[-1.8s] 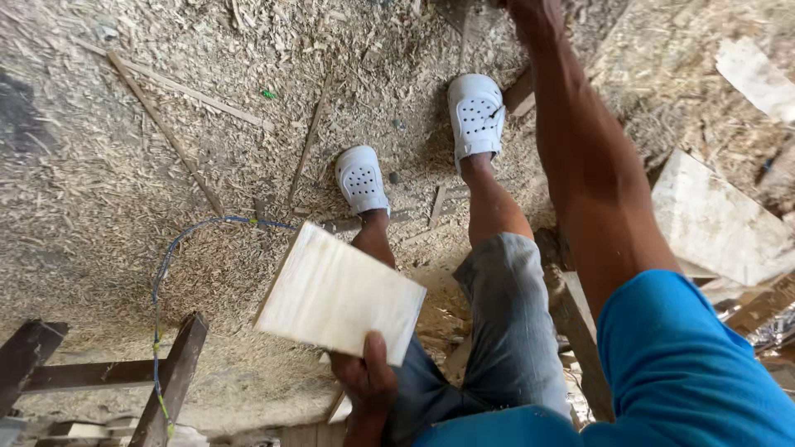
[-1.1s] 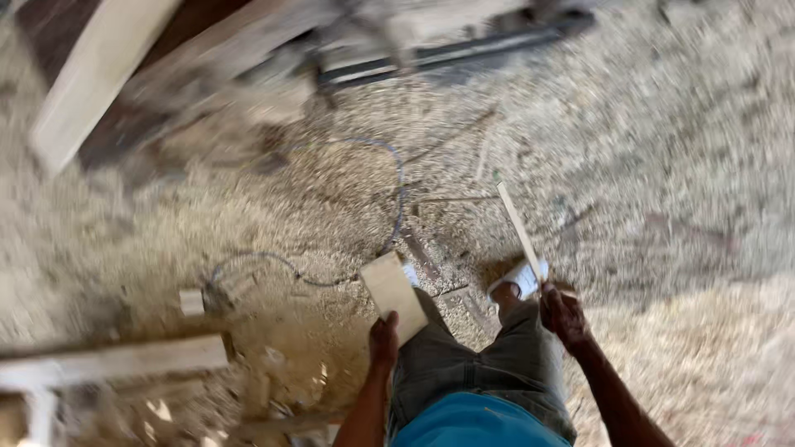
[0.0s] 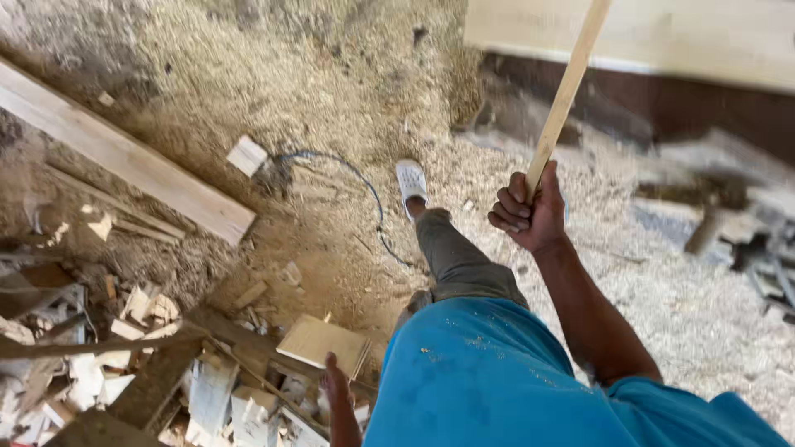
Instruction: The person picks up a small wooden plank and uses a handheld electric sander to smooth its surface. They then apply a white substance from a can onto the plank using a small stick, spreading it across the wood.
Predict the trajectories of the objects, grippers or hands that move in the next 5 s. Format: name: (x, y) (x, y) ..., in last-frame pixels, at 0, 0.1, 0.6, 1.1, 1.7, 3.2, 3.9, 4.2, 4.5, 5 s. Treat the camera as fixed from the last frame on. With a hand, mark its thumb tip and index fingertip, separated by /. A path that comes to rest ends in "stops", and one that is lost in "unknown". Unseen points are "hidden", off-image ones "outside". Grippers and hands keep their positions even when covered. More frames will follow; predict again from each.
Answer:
small rectangular wooden plank: (323, 346) (321, 313) (256, 109) outside outside outside hidden hidden hidden hidden
thin wooden stick: (568, 89) (574, 17) outside outside outside outside outside outside outside hidden
left hand: (328, 341)/(336, 350) (323, 317)/(321, 332) (276, 113)/(282, 140) outside outside outside unknown
right hand: (558, 162)/(525, 202) (547, 111)/(514, 148) outside outside outside outside outside outside outside unknown

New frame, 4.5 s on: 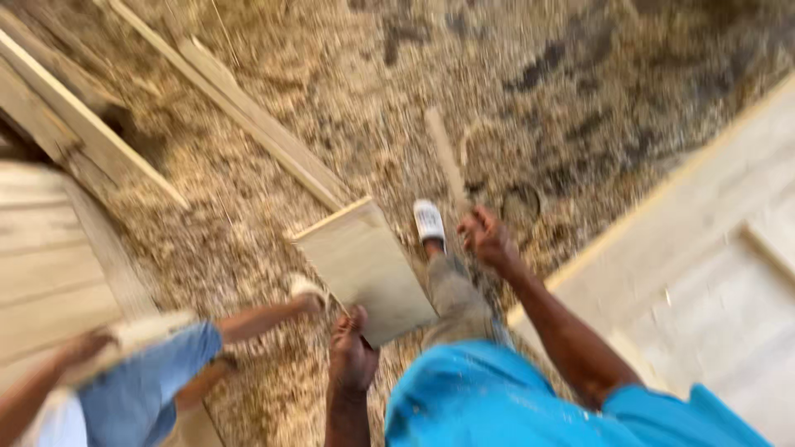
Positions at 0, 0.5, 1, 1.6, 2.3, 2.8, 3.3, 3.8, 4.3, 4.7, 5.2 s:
small rectangular wooden plank: (365, 273) (391, 29) outside outside (604, 309) (658, 289) (636, 289) (616, 289) (694, 222) stops
thin wooden stick: (448, 168) (418, 123) outside outside (670, 294) (695, 279) (701, 278) (707, 276) (562, 300) (515, 256) (507, 234)
green handheld electric planer (sander): (463, 340) (463, 340) (463, 340) (463, 340) (463, 340) (468, 319) (470, 325) (493, 298) (504, 312) (517, 303) (549, 291)
left hand: (355, 307)/(366, 297) (361, 44)/(373, 55) outside outside (605, 267)/(597, 247) (662, 276)/(637, 259) unknown
right hand: (464, 215)/(461, 208) (407, 95)/(398, 105) (510, 28)/(508, 46) (414, 159)/(401, 162) (408, 255)/(402, 253) (455, 317)/(452, 312) (450, 328)/(454, 317) (461, 304)/(468, 284) (464, 293)/(467, 283) (477, 290)/(476, 280) (512, 268)/(506, 260)

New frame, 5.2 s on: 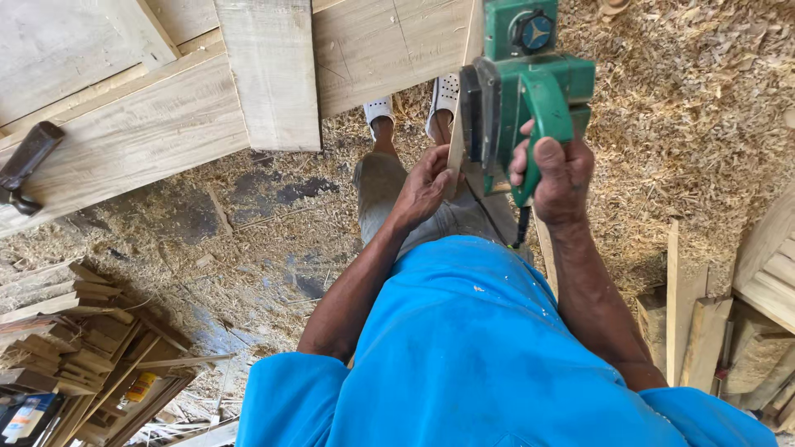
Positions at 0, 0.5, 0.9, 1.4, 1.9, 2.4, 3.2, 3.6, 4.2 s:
thin wooden stick: (462, 106) (449, 148) (458, 120) (471, 82) (442, 146) (446, 134) (452, 113) (464, 47) (443, 114)
green handheld electric planer (sander): (527, 93) (498, 20) (488, 69) (563, 19) (495, 51) (485, 54) (501, 3) (576, 14) (486, 1)
left hand: (451, 169)/(457, 149) (443, 173)/(449, 155) (443, 176)/(448, 158) (443, 170)/(449, 148) (434, 145)/(451, 149) (436, 137)/(446, 150) (432, 143)/(453, 149) (433, 135)/(459, 147) (431, 136)/(457, 146)
right hand: (546, 139)/(526, 128) (501, 51)/(488, 51) (490, 120)/(481, 110) (626, 19)/(576, 11) (522, 105)/(500, 98) (512, 118)/(491, 109) outside/(531, 2) (635, 61)/(579, 58) (512, 35)/(487, 41)

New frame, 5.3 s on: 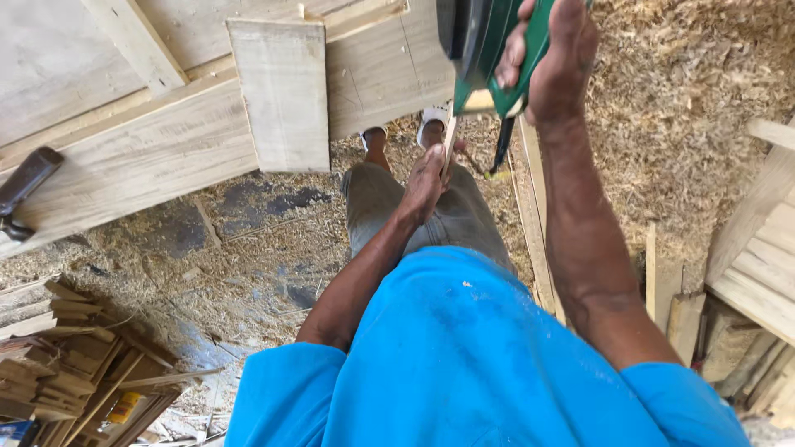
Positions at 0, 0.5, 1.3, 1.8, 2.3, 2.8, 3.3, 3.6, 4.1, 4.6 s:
thin wooden stick: (450, 134) (451, 150) (483, 72) (477, 75) (434, 21) outside outside outside (388, 247) (316, 410)
green handheld electric planer (sander): (494, 31) (501, 59) (621, 43) (613, 146) (602, 111) (543, 62) (534, 45) stops
left hand: (437, 153)/(455, 162) (441, 158)/(455, 170) (445, 158)/(451, 161) (437, 152)/(448, 157) outside outside outside outside (388, 288)/(380, 280) (288, 405)/(271, 415)
right hand: (565, 26)/(517, 34) (557, 64)/(513, 71) (737, 56)/(632, 61) (654, 154)/(632, 157) (611, 111)/(609, 115) (541, 63)/(549, 61) (530, 58)/(528, 58) outside (400, 218)/(390, 220) (276, 368)/(286, 359)

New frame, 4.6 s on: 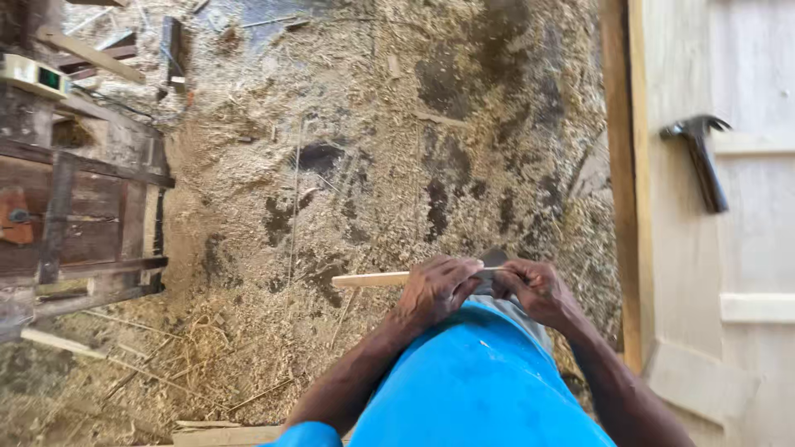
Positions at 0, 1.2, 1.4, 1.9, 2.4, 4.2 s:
thin wooden stick: (416, 277) outside outside outside outside hidden
left hand: (481, 283)/(483, 264) outside outside outside outside unknown
right hand: (505, 274)/(500, 281) outside outside outside outside outside

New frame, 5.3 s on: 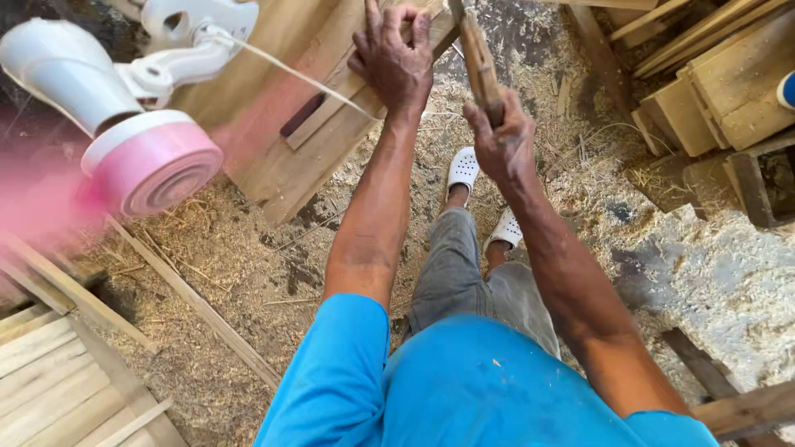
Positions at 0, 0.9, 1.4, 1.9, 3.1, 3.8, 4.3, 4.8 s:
thin wooden stick: (348, 87) (339, 91) (334, 93) (305, 114) hidden (520, 438) (472, 432) outside
hand saw with wooden handle: (471, 37) (476, 121) (508, 179) (567, 202) hidden outside outside hidden
right hand: (470, 110)/(480, 115) (496, 184)/(510, 148) (527, 251)/(542, 223) (544, 270)/(556, 250) (688, 194)/(693, 185) (526, 429)/(520, 424) (460, 431)/(454, 419) outside

